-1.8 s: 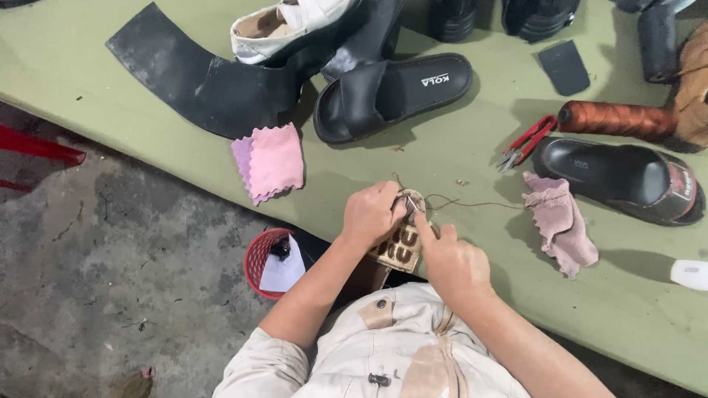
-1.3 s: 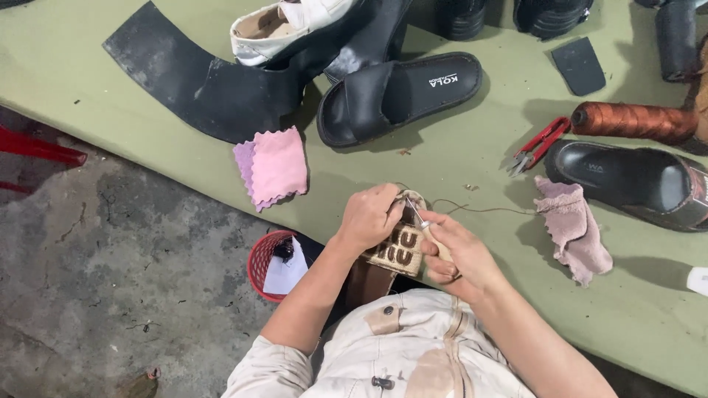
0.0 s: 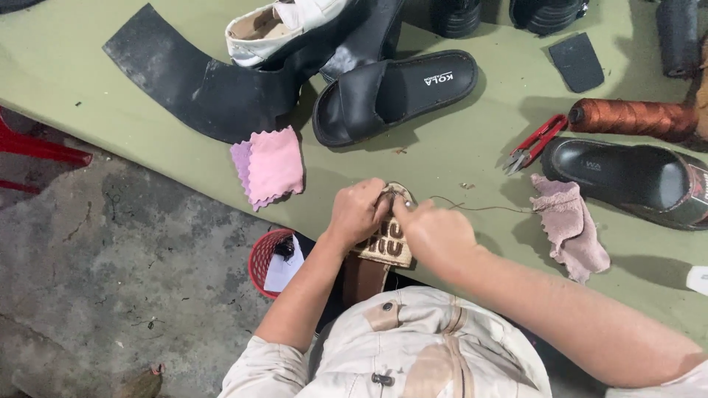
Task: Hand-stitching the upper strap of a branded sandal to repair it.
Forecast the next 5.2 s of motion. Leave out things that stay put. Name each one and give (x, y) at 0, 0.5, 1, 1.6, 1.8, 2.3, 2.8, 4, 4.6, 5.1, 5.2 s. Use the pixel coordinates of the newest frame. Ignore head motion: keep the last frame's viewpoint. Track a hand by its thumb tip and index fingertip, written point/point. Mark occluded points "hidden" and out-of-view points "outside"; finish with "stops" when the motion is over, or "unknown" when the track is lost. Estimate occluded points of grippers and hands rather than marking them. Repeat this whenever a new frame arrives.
brown sandal with woven beige lettered strap: (383, 243) (379, 238) (388, 250) (382, 283) (383, 281) (384, 280) (384, 281) (384, 279) stops
wooden-handled stitching awl: (408, 210) (407, 218) (415, 239) (429, 273) (430, 271) (430, 268) (431, 269) (428, 265) (430, 254) hidden hidden
left hand: (387, 195)/(377, 199) (385, 195)/(373, 198) (391, 220)/(385, 215) (387, 240)/(409, 237) (397, 234)/(396, 236) (392, 245)/(387, 249) (396, 222)/(384, 228) (389, 232)/(388, 232) (400, 228)/(396, 231) (399, 224)/(389, 230) (398, 226)/(388, 231)
right hand: (412, 220)/(402, 207) (401, 204)/(395, 194) (415, 253)/(415, 231) (428, 287)/(428, 263) (424, 288)/(430, 262) (429, 282)/(431, 259) (428, 282)/(431, 262) (428, 279)/(431, 258) (421, 262)/(419, 248) (418, 240)/(422, 245) (419, 240)/(424, 247)

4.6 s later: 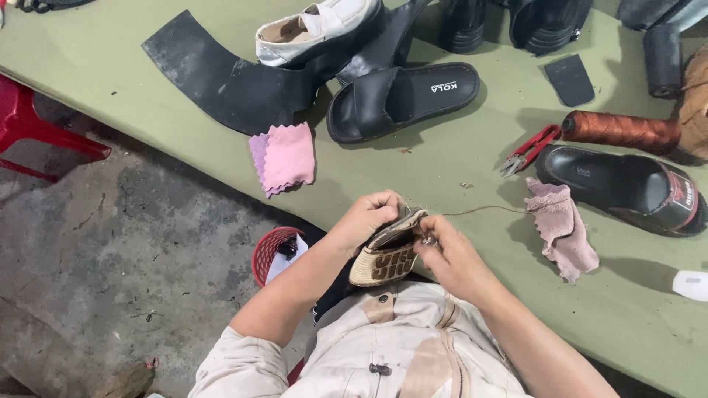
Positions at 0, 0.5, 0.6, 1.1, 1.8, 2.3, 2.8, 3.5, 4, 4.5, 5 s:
wooden-handled stitching awl: (428, 240) hidden hidden hidden hidden (414, 235) (410, 234) (414, 239) (409, 242) (417, 249) (434, 248)
left hand: (401, 215)/(398, 217) (401, 211)/(392, 215) (400, 212)/(391, 216) (398, 218)/(384, 222) (406, 231)/(392, 207) (391, 210)/(387, 202) (386, 202)/(386, 201) (388, 207)/(385, 205) (386, 204)/(383, 201) (392, 203)/(388, 199) (404, 209)/(401, 206)
right hand: (420, 247)/(418, 235) (418, 226)/(421, 232) (419, 226)/(423, 234) (419, 226)/(425, 234) (418, 223)/(423, 230) (406, 248)/(415, 229) (415, 229)/(401, 227) (406, 246)/(414, 234) (411, 243)/(403, 214) (421, 249)/(410, 217) (434, 259)/(423, 226)

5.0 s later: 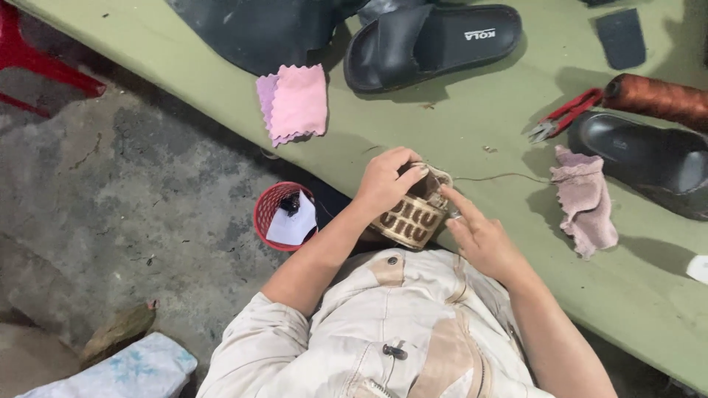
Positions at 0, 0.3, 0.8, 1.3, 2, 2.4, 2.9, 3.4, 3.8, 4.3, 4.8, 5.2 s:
brown sandal with woven beige lettered strap: (412, 216) (419, 216) (416, 220) (422, 227) (410, 215) (408, 213) (410, 214) (411, 215) (413, 214) (417, 216) stops
wooden-handled stitching awl: (451, 212) (454, 191) hidden hidden (454, 190) (454, 185) (449, 191) (451, 193) (456, 193) (479, 234) (485, 231) (499, 245)
left hand: (423, 169)/(420, 165) (430, 170)/(424, 168) (436, 175)/(437, 175) (442, 184)/(439, 183) (450, 174)/(477, 175) (439, 178)/(448, 177) (442, 178)/(450, 177) (443, 181)/(450, 179) (444, 182)/(454, 181) (453, 183)/(468, 188) (454, 178)/(468, 180) (459, 185)/(466, 187)
right hand: (450, 223)/(442, 188) (456, 202)/(453, 184) (454, 192)/(449, 189) (456, 198)/(446, 199) (457, 200)/(454, 198) (453, 193)/(452, 191) (452, 204)/(447, 203) (450, 207)/(443, 203) (453, 206)/(449, 201) (461, 212)/(456, 214) (469, 202)/(465, 204) (476, 208)/(462, 202)

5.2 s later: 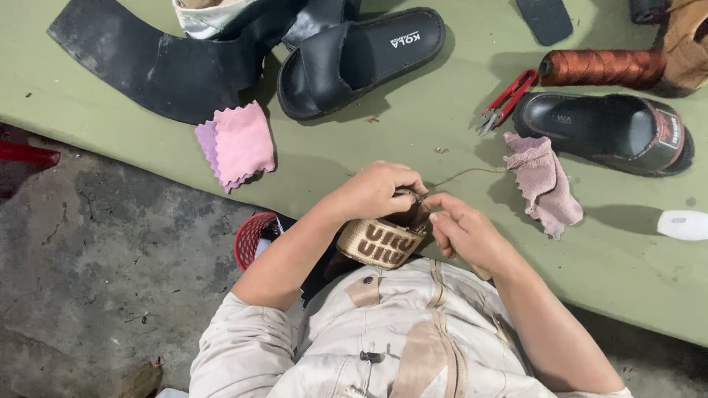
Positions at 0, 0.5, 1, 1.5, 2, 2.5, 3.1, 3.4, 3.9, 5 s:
brown sandal with woven beige lettered strap: (383, 238) (384, 242) (383, 234) (380, 234) (383, 233) (381, 232) (380, 233) (381, 238) (380, 242) (389, 207)
wooden-handled stitching awl: (462, 252) (456, 248) (451, 244) (450, 246) (449, 221) (440, 231) (468, 202) (502, 185) (502, 185) (430, 205)
left hand: (413, 198)/(421, 198) (413, 197)/(420, 199) (412, 189)/(419, 187) (411, 194)/(421, 188) (409, 190)/(418, 183) (409, 188)/(419, 181) (405, 189)/(412, 182) (406, 191)/(410, 186) (403, 190)/(408, 186) (394, 141)/(393, 130)
right hand: (436, 216)/(423, 211) (436, 218)/(423, 211) (430, 208)/(426, 208) (430, 208)/(427, 210) (439, 228)/(453, 215) (428, 232)/(430, 223) (462, 206)/(466, 196) (415, 198)/(418, 187) (420, 191)/(420, 196) (426, 214)/(420, 187)

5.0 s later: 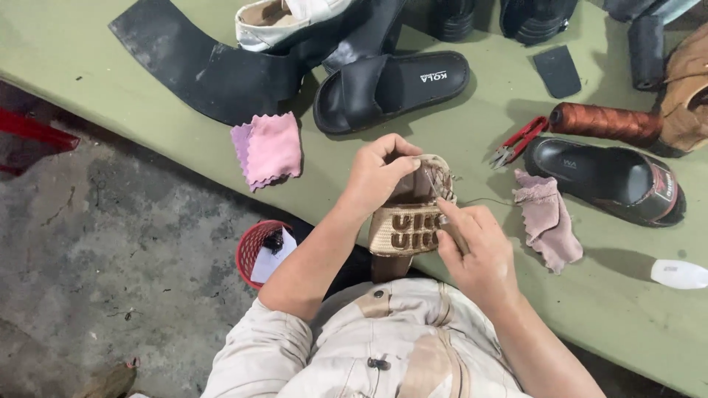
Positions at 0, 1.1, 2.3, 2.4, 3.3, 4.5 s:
brown sandal with woven beige lettered strap: (407, 221) (406, 222) (398, 225) (397, 226) (403, 232) (416, 248)
wooden-handled stitching awl: (446, 223) (445, 222) (438, 223) (437, 223) (442, 229) (448, 179)
left hand: (419, 162)/(419, 153) (411, 165)/(414, 154) (404, 172)/(405, 160) (403, 172)/(404, 161) (404, 178)/(404, 167) (430, 192)/(432, 185)
right hand: (441, 231)/(438, 205) (439, 227)/(437, 202) (440, 226)/(435, 198) (439, 226)/(433, 199) (437, 237)/(432, 211) (440, 199)/(442, 190)

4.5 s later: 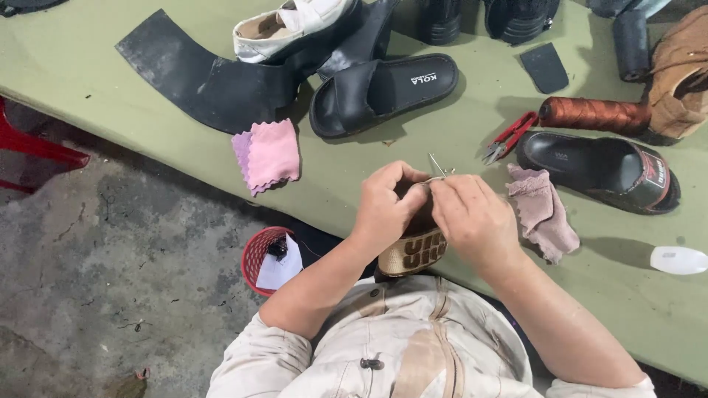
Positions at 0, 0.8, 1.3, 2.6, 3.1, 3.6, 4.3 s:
brown sandal with woven beige lettered strap: (414, 241) (412, 240) (410, 230) (406, 233) (405, 234) (402, 235) (399, 232)
wooden-handled stitching awl: (445, 172) (445, 172) (453, 187) (453, 228) (444, 229) (441, 230) (441, 235)
left hand: (425, 186)/(427, 180) (426, 184)/(429, 178) (410, 178)/(419, 176) (408, 186)/(413, 180) (413, 186)/(416, 182) (410, 186)/(413, 181) (403, 180)/(406, 175)
right hand: (435, 192)/(436, 183) (445, 186)/(446, 187) (458, 212)/(470, 190) (464, 246)/(458, 223) (437, 240)/(444, 209) (440, 236)/(438, 213) (449, 232)/(434, 211)

